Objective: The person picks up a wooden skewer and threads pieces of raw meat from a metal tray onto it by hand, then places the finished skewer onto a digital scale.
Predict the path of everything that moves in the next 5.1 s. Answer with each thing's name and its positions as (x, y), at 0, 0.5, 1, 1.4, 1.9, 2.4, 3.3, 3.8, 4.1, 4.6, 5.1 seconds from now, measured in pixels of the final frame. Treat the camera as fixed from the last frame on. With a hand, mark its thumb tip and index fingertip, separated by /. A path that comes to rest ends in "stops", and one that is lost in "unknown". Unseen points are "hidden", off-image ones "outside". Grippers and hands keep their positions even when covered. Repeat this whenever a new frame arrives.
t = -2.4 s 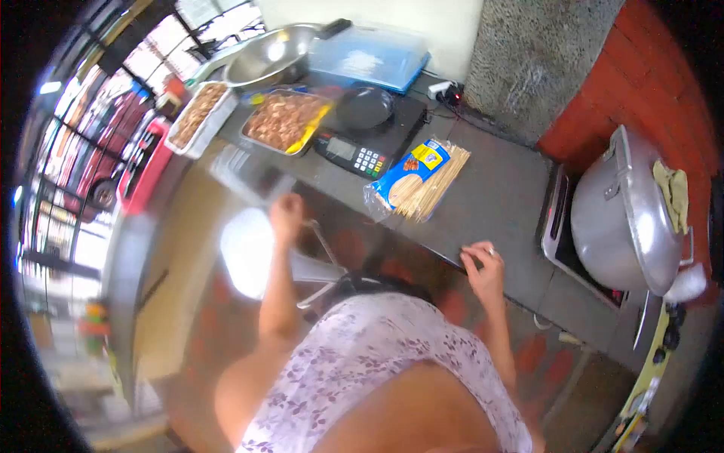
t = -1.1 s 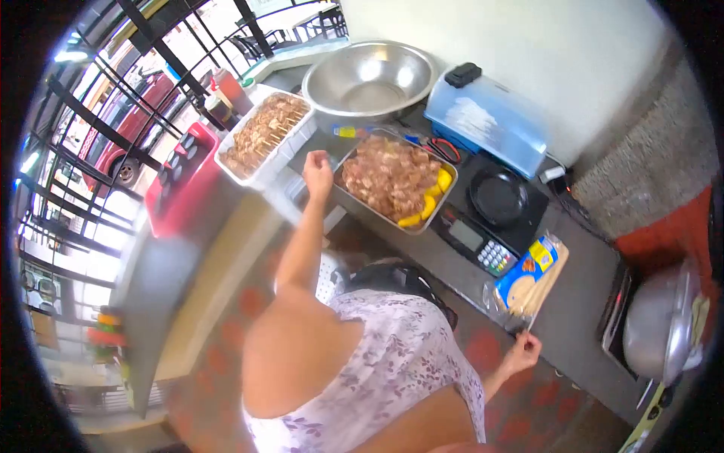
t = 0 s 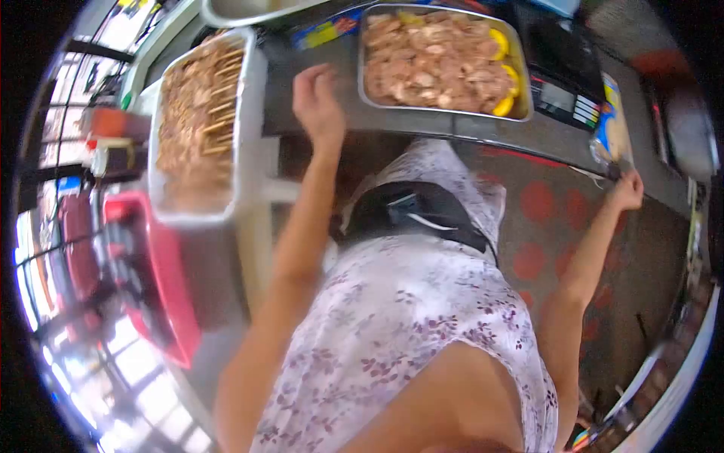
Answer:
wooden skewer: hidden (619, 159) (623, 200) (617, 170) (606, 150) (601, 145) (532, 113) (521, 90) (515, 63) (492, 32) (539, 95)
left hand: (323, 72)/(324, 65) (322, 74)/(323, 68) (327, 76)/(329, 68) (320, 65)/(319, 60) (402, 69)/(400, 52) outside (434, 37)/(446, 19) (456, 17)/(466, 21) (461, 41)/(466, 33) (457, 51)/(460, 40) (464, 70)/(473, 56)
right hand: (629, 164)/(630, 166) (624, 166)/(622, 168) (623, 239)/(623, 235) (656, 196)/(660, 197) (605, 147)/(608, 136) (591, 148)/(590, 132) (536, 140)/(532, 126) (528, 124)/(523, 101) (514, 88)/(514, 71) (492, 61)/(486, 53) (542, 123)/(535, 107)

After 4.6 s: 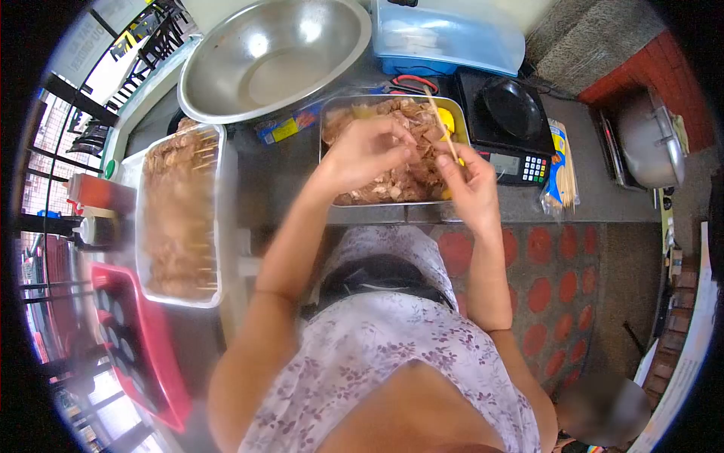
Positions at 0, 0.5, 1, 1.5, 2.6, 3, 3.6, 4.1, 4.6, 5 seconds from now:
wooden skewer: (442, 126) (488, 175) (492, 197) (489, 197) (459, 128) (458, 127) (466, 128) (461, 126) (418, 126) (425, 122)
piece of raw meat: hidden hidden hidden (379, 133) (427, 159) (426, 155) (427, 151) (406, 142) (406, 151) (410, 149)
left hand: (410, 153)/(413, 140) (417, 165)/(425, 151) (400, 123)/(400, 114) (397, 142)/(383, 133) (415, 139)/(419, 139) (422, 155)/(424, 132) (419, 148)/(414, 138) (409, 142)/(417, 134) (408, 149)/(410, 126) (407, 152)/(407, 141)
right hand: (442, 156)/(437, 146) (491, 201)/(485, 185) (495, 222)/(489, 205) (492, 223)/(485, 207) (440, 157)/(434, 162) (440, 154)/(435, 158) (444, 149)/(438, 151) (472, 157)/(462, 142) (418, 157)/(419, 148) (420, 154)/(420, 145)

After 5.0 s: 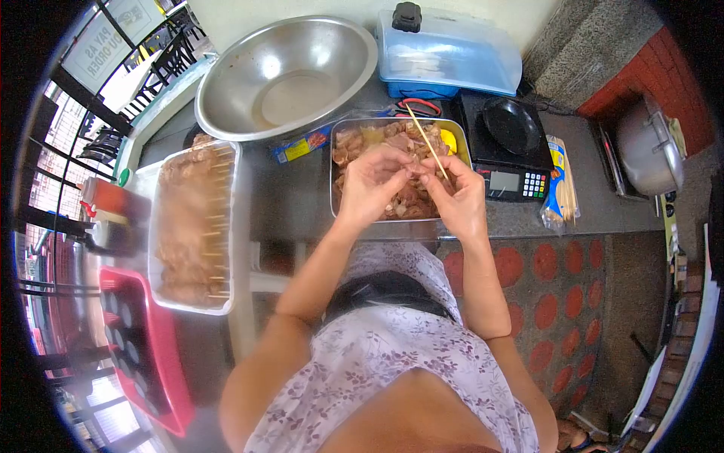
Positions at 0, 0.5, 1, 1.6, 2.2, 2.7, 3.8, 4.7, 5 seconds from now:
wooden skewer: (428, 143) (441, 151) (451, 146) (433, 174) (431, 174) (421, 158) (444, 137) (423, 183) (417, 190)
piece of raw meat: (414, 168) (415, 168) (402, 169) (391, 157) (380, 158) (388, 160) (413, 165) (391, 149) (390, 145)
left hand: (411, 171)/(411, 161) (406, 172)/(405, 158) (396, 159)/(404, 154) (391, 149)/(397, 148) (373, 142)/(383, 143) (387, 155)/(391, 155) (402, 162)/(398, 141) (380, 139)/(392, 139) (378, 134)/(391, 133)
right hand: (424, 172)/(423, 164) (427, 173)/(431, 162) (455, 176)/(452, 162) (441, 205)/(438, 184) (448, 204)/(442, 185) (431, 185)/(431, 172) (422, 170)/(418, 169) (440, 221)/(433, 201) (433, 231)/(430, 201)

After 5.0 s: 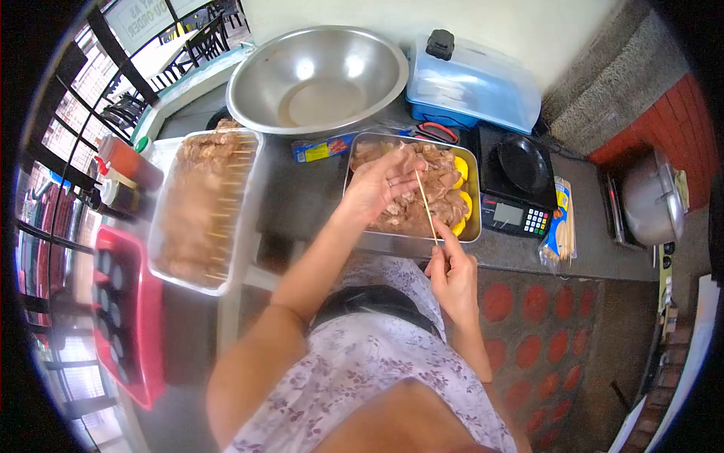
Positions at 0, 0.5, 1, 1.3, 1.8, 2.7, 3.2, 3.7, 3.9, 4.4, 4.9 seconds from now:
piece of raw meat: (407, 162) (416, 169) (414, 170) (416, 169) (413, 175) stops
left hand: (398, 150)/(410, 151) (411, 159)/(421, 157) (407, 159)/(417, 160) (408, 157)/(417, 161) (416, 166)/(415, 161) (414, 166)/(416, 160) (416, 178)/(419, 162) (411, 164)/(417, 155) (415, 167)/(415, 155) (418, 176)/(421, 163) (408, 165)/(405, 148)

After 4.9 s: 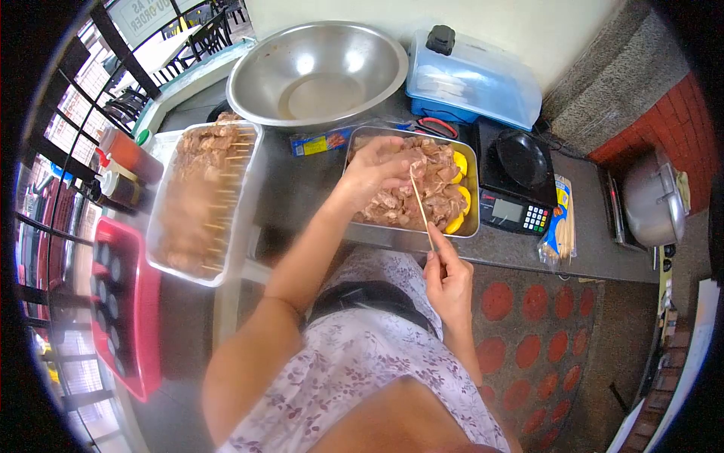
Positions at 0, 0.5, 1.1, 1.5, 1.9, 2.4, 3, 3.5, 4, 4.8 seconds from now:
wooden skewer: (421, 211) (414, 210) (414, 208) (418, 205) (424, 203) (424, 199) (422, 194) (430, 187) (425, 183) (438, 199)
piece of raw meat: (414, 169) (413, 168) (414, 166) (420, 168) (429, 175) (425, 172) (425, 171) (427, 183) (419, 168) (426, 185)
left hand: (405, 158)/(403, 141) (408, 156)/(398, 140) (408, 155)/(407, 146) (415, 159)/(416, 151) (421, 162)/(427, 156) (411, 153)/(423, 154) (414, 157)/(424, 154) (410, 162)/(433, 171) (405, 150)/(425, 158) (431, 183)/(430, 179)
right hand: (435, 252)/(435, 222) (428, 251)/(426, 223) (423, 245)/(425, 219) (424, 241)/(426, 213) (428, 236)/(430, 209) (431, 235)/(432, 208) (426, 234)/(429, 207) (433, 222)/(433, 206) (431, 227)/(429, 215) (461, 231)/(457, 214)

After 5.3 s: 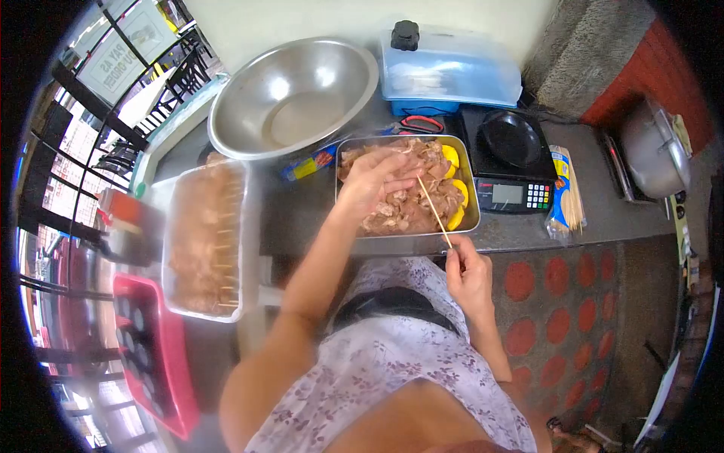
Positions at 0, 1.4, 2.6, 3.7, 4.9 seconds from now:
piece of raw meat: (407, 168) (408, 165) (409, 176) (406, 176) (412, 184)
left hand: (401, 151)/(407, 150) (408, 171)/(408, 152) (409, 170)/(412, 164) (402, 170)/(410, 167) (411, 182)/(414, 181)
right hand: (455, 247)/(450, 237) (454, 258)/(453, 229) (452, 260)/(448, 231) (448, 257)/(444, 232) (451, 262)/(445, 234)

